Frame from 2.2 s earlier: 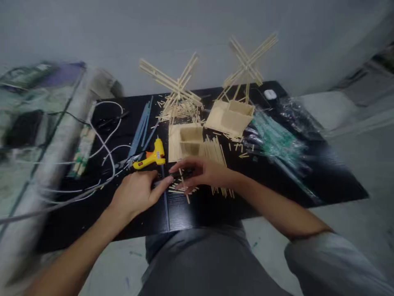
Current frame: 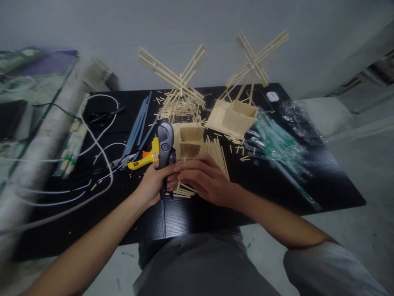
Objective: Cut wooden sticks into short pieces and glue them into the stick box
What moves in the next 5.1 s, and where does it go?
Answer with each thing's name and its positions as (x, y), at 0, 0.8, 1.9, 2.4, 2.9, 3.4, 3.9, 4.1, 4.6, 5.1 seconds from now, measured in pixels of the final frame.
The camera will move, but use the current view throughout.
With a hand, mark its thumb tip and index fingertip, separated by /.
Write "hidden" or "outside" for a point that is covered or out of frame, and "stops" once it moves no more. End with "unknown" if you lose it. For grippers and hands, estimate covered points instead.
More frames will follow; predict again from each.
black hand cutter: (166, 152) (177, 158) (181, 159) stops
left hand: (185, 164)/(176, 171) (169, 165)/(168, 155) (170, 167)/(169, 158) (171, 167)/(168, 161) (172, 167)/(170, 159) (173, 167)/(171, 160) (172, 168)/(169, 170) (172, 168)/(170, 164) (171, 167)/(169, 157) (170, 167)/(167, 164)
right hand: (184, 182)/(176, 184) (191, 162)/(190, 157) (190, 159)/(191, 163) (191, 161)/(191, 164) (191, 159)/(191, 163) (190, 158)/(196, 168) (190, 158)/(192, 166) stops

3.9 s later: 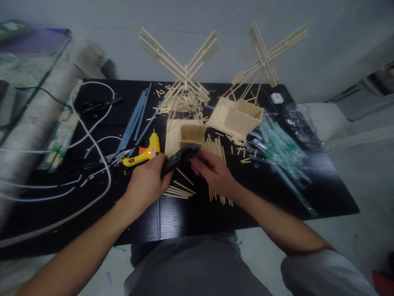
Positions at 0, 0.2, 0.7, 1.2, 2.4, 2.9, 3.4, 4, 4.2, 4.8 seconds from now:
black hand cutter: (179, 158) (179, 158) (180, 157) (179, 157) (110, 137) (179, 156) (190, 154) (184, 152) (182, 154) (164, 164)
thin wooden stick: hidden hidden hidden hidden (163, 155) (181, 164) (184, 165) (185, 164) (185, 163) (181, 161)
left hand: (170, 167)/(166, 168) (170, 166)/(168, 162) (169, 165)/(167, 155) (168, 165)/(165, 162) (150, 146)/(149, 152) (178, 163)/(177, 159) (185, 161)/(185, 160) (184, 165)/(182, 161) (186, 167)/(181, 162) (152, 174)/(151, 159)
right hand: (191, 158)/(192, 167) (190, 159)/(190, 163) (189, 159)/(190, 163) (189, 159)/(190, 164) (198, 165)/(194, 155) (183, 172)/(189, 164) (182, 169)/(180, 164) (181, 171)/(180, 160) (181, 171)/(182, 158) (181, 172)/(182, 155)

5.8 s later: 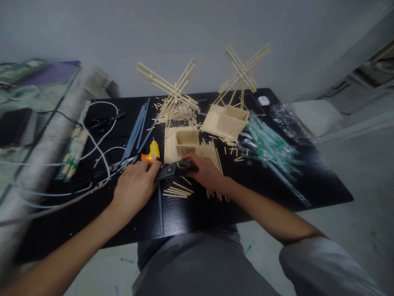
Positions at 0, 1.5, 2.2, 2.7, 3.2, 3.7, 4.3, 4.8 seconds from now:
black hand cutter: (171, 169) (166, 173) (166, 172) (165, 172) (152, 156) (147, 155) (140, 154) (142, 152)
thin wooden stick: (179, 165) (179, 177) (179, 172) (181, 175) (187, 172) stops
left hand: (151, 173)/(156, 164) (162, 174)/(158, 175) (164, 171)/(156, 179) (167, 172)/(155, 181) (146, 159)/(149, 174) unknown
right hand: (181, 174)/(180, 163) (177, 185)/(176, 185) (177, 184)/(179, 160) (180, 185)/(173, 165) (188, 177)/(181, 167) (210, 154)/(207, 154) (222, 166)/(222, 161) (225, 164)/(222, 160)

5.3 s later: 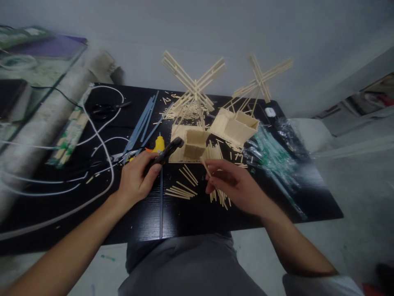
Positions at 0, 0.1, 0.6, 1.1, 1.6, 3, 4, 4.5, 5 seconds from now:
black hand cutter: (165, 154) (167, 156) (176, 161) (177, 162) (178, 162) (179, 164) (179, 167) (178, 168) (168, 159)
thin wooden stick: (214, 182) (210, 182) (205, 178) (205, 174) (204, 173) (204, 174) (204, 176) (204, 177) (203, 181)
left hand: (159, 163)/(160, 161) (161, 165)/(162, 160) (168, 170)/(167, 161) (170, 171)/(167, 163) (170, 172)/(168, 163) (170, 172)/(168, 169) (170, 174)/(169, 167) (169, 174)/(167, 175) (161, 154)/(165, 181)
right hand: (211, 179)/(202, 165) (208, 179)/(197, 159) (197, 173)/(189, 159) (190, 167)/(191, 162) (186, 164)/(191, 166) (189, 163)/(191, 170) (191, 165)/(187, 174) (190, 165)/(186, 176) (192, 164)/(183, 163)

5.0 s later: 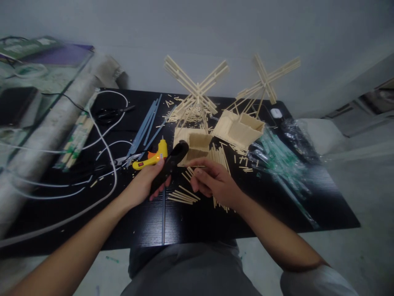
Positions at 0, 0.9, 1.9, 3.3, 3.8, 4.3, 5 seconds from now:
black hand cutter: (171, 163) (178, 169) (179, 168) (113, 125) (150, 122) (183, 137) (182, 153)
thin wooden stick: (206, 187) (213, 196) (216, 197) (158, 158) (174, 154) (186, 163) (190, 165)
left hand: (164, 158)/(168, 185) (174, 176)/(167, 165) (176, 176)/(166, 167) (154, 151)/(151, 150) (174, 143)/(169, 149) (193, 153)/(187, 157) (183, 169)/(181, 165)
right hand: (194, 169)/(186, 167) (194, 165)/(194, 174) (193, 165)/(196, 173) (193, 179)/(191, 172) (191, 171)/(189, 171) (187, 176)/(186, 175) (187, 178)/(185, 169)

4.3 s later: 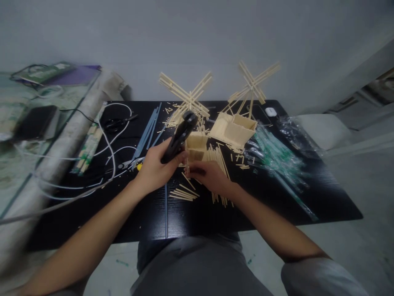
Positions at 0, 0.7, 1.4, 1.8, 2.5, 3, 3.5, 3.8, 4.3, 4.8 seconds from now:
black hand cutter: (179, 139) (179, 153) (177, 174) (176, 175) (166, 165) (174, 172) (174, 181) (165, 169) (168, 142) (154, 142)
thin wooden stick: (183, 163) (188, 165) (183, 165) (182, 165) (163, 144) (183, 159) (188, 163) (195, 156) (189, 182) (178, 170)
left hand: (187, 152)/(183, 156) (180, 167)/(179, 164) (165, 180)/(166, 168) (159, 179)/(163, 171) (164, 170)/(157, 164) (175, 174)/(165, 175) (179, 182)/(165, 183) (169, 171)/(157, 173) (182, 155)/(179, 156) (173, 156)/(169, 158)
right hand: (185, 175)/(185, 174) (186, 177)/(184, 169) (190, 175)/(184, 161) (190, 175)/(184, 162) (193, 175)/(192, 167) (196, 173)/(190, 163) (185, 170)/(186, 173) (191, 162)/(192, 166) (184, 180)/(188, 181) (188, 190)/(185, 181)

